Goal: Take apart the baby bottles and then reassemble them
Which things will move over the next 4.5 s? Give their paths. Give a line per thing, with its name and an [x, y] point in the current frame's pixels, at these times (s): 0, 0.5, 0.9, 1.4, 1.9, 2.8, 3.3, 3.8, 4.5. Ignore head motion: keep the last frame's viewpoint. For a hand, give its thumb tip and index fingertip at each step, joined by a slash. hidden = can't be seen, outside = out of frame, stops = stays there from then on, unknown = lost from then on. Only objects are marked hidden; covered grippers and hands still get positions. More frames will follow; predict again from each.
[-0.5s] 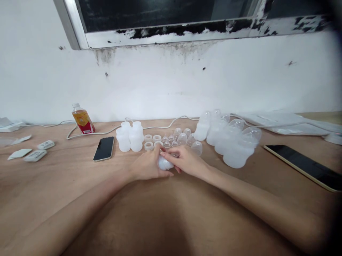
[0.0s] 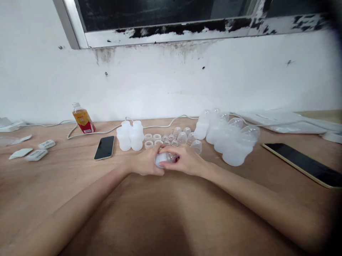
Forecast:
frosted baby bottle body: [160, 161] [156, 162] [151, 165] [138, 172] [119, 158] [122, 148] stops
white screw ring: [167, 158] [165, 157] [165, 155] [164, 152] [164, 163] [166, 164] [163, 161] [162, 157] [161, 152]
clear silicone nipple: [174, 157] [170, 152] [170, 150] [170, 149] [167, 160] [169, 161] [166, 158] [181, 141] [172, 148]
left hand: [163, 171]/[167, 153] [169, 169]/[167, 146] [170, 170]/[166, 151] [152, 162]/[156, 171] [121, 156]/[118, 146] [126, 143]/[120, 129] [169, 169]/[166, 158] [163, 161]/[162, 154] [161, 159]/[162, 149]
right hand: [161, 164]/[158, 155] [168, 153]/[158, 143] [173, 157]/[162, 148] [173, 155]/[163, 142] [169, 164]/[162, 161] [168, 165]/[163, 162] [166, 161]/[167, 159] [176, 142]/[179, 141] [174, 151]/[171, 141]

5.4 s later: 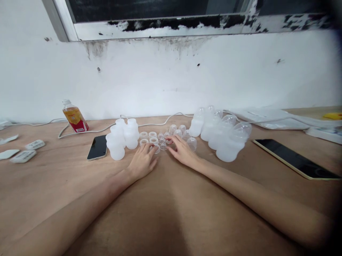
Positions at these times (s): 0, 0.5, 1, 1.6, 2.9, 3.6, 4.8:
frosted baby bottle body: [196, 127] [195, 128] [194, 124] [159, 157] [146, 153] [155, 158] [150, 158]
clear dome cap: [200, 114] hidden hidden [167, 149] [181, 142] stops
white screw ring: [198, 119] hidden hidden [164, 153] [154, 145] [160, 157] [158, 153]
clear silicone nipple: hidden hidden hidden hidden [159, 139] [167, 154] [164, 149]
left hand: [156, 158]/[160, 148] [156, 158]/[159, 149] [156, 157]/[160, 147] [165, 161]/[161, 148] [161, 151]/[155, 145] [158, 163]/[158, 148] [161, 168]/[158, 147]
right hand: [170, 146]/[165, 140] [193, 114]/[197, 107] [195, 114]/[197, 109] [162, 143]/[163, 151] [179, 145]/[179, 136] [159, 157]/[158, 155] [165, 154]/[160, 149]

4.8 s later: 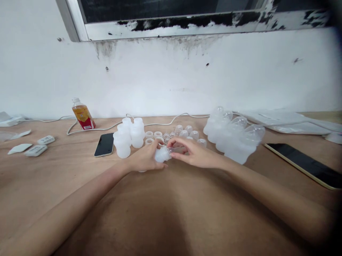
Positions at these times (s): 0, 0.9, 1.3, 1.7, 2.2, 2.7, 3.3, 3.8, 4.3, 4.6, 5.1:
frosted baby bottle body: [156, 158] [140, 147] [136, 146] stops
white screw ring: [165, 153] [167, 166] [167, 165] [170, 167] [168, 163] [150, 147] stops
clear silicone nipple: [171, 149] [169, 164] [170, 163] [171, 163] [171, 159] [179, 149] stops
frosted baby bottle body: [240, 151] [240, 151] [240, 151] [240, 151] [240, 151] [240, 151] [240, 151] [243, 151] [200, 168] [174, 165] [159, 163]
clear dome cap: [256, 134] [256, 134] [256, 134] [256, 134] [256, 134] [256, 134] [256, 134] [231, 141] [203, 149] [176, 148] [209, 125]
white screw ring: hidden hidden hidden hidden hidden hidden hidden hidden [200, 156] [174, 156] [166, 157]
clear silicone nipple: hidden hidden hidden hidden hidden hidden hidden hidden hidden [175, 144] [174, 150]
left hand: [167, 168]/[165, 147] [143, 150]/[143, 136] [137, 146]/[140, 135] [142, 144]/[147, 128] [173, 171]/[173, 151] [150, 157]/[155, 153] [151, 153]/[158, 150] [158, 158]/[161, 155] [185, 177]/[183, 153] [180, 169]/[175, 156] [163, 169]/[164, 157]
right hand: [173, 154]/[167, 149] [165, 167]/[162, 163] [166, 167]/[164, 161] [163, 167]/[171, 163] [168, 159]/[166, 163] [177, 150]/[177, 146] [179, 149]/[177, 138] [233, 129]/[249, 121] [199, 156]/[199, 150] [166, 156]/[173, 148] [200, 139]/[193, 125]

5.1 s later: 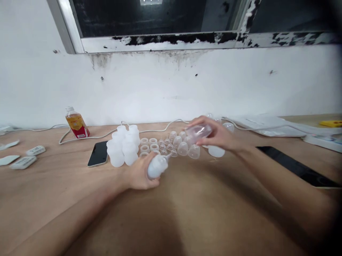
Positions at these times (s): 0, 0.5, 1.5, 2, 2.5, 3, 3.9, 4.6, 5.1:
frosted baby bottle body: [153, 171] [149, 164] [155, 166] [155, 166] [131, 173] [128, 163] stops
clear dome cap: [198, 132] [197, 158] stops
white screw ring: [161, 164] [154, 155] [163, 161] [163, 159] [170, 166] [171, 173] [164, 169] [157, 165] [156, 163]
clear silicone nipple: [168, 157] [160, 149] [168, 157] [168, 155] [174, 163] [172, 169] [171, 156] [168, 160] [167, 160]
clear dome cap: [228, 128] [228, 128] [228, 128] [228, 128] [228, 128] [228, 128] [228, 128] [228, 128] [222, 138]
left hand: [158, 177]/[159, 164] [155, 169]/[154, 155] [161, 174]/[159, 159] [161, 172]/[157, 157] [138, 177]/[135, 160] [132, 168]/[120, 151] [163, 175]/[163, 167] [161, 172]/[157, 161] [162, 173]/[161, 159]
right hand: [191, 146]/[185, 132] [195, 163]/[197, 150] [171, 152]/[170, 153] [169, 158]/[166, 153] [178, 166]/[170, 157] [167, 169]/[168, 166] [167, 159]/[169, 156] [169, 163]/[167, 157] [213, 127]/[224, 119]

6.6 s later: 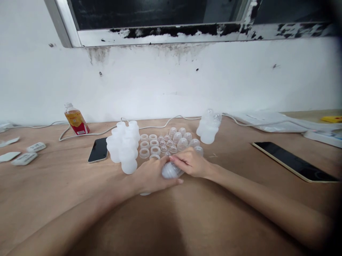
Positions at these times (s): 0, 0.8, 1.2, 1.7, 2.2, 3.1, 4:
frosted baby bottle body: [160, 177] [158, 189] [150, 177] [158, 177] [155, 174] [127, 220] [111, 157]
clear dome cap: [175, 168] [184, 164] [186, 155] hidden hidden [187, 154] [187, 154]
white screw ring: [170, 170] [178, 170] [165, 153] [167, 160] [167, 165] [155, 191] [165, 177]
clear silicone nipple: hidden hidden [170, 145] [173, 153] [176, 162] [166, 182] [168, 172]
left hand: [180, 181]/[171, 161] [177, 163]/[177, 184] [163, 145]/[170, 165] [179, 178]/[167, 159] [174, 178]/[168, 165] [149, 200]/[158, 220] [118, 161]/[108, 147]
right hand: [170, 159]/[180, 170] [186, 158]/[177, 156] [185, 161]/[177, 146] [173, 150]/[167, 151] [174, 170]/[164, 160] [173, 182]/[164, 186] [165, 177]/[165, 172]

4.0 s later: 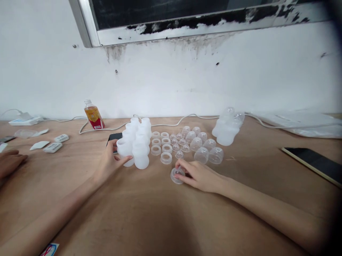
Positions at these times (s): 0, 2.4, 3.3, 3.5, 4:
white screw ring: [177, 176] hidden hidden [159, 156] [159, 156]
clear silicone nipple: [180, 171] [180, 157] [183, 157] [185, 157] hidden
frosted baby bottle with nipple: [228, 134] [228, 134] [205, 152] [198, 175] [162, 175]
clear dome cap: [238, 119] [238, 119] [238, 133] [238, 159] [221, 167]
right hand: [177, 175]/[177, 171] [179, 155]/[182, 155] [223, 129]/[228, 130] [229, 149]/[230, 147] [212, 168]/[222, 155]

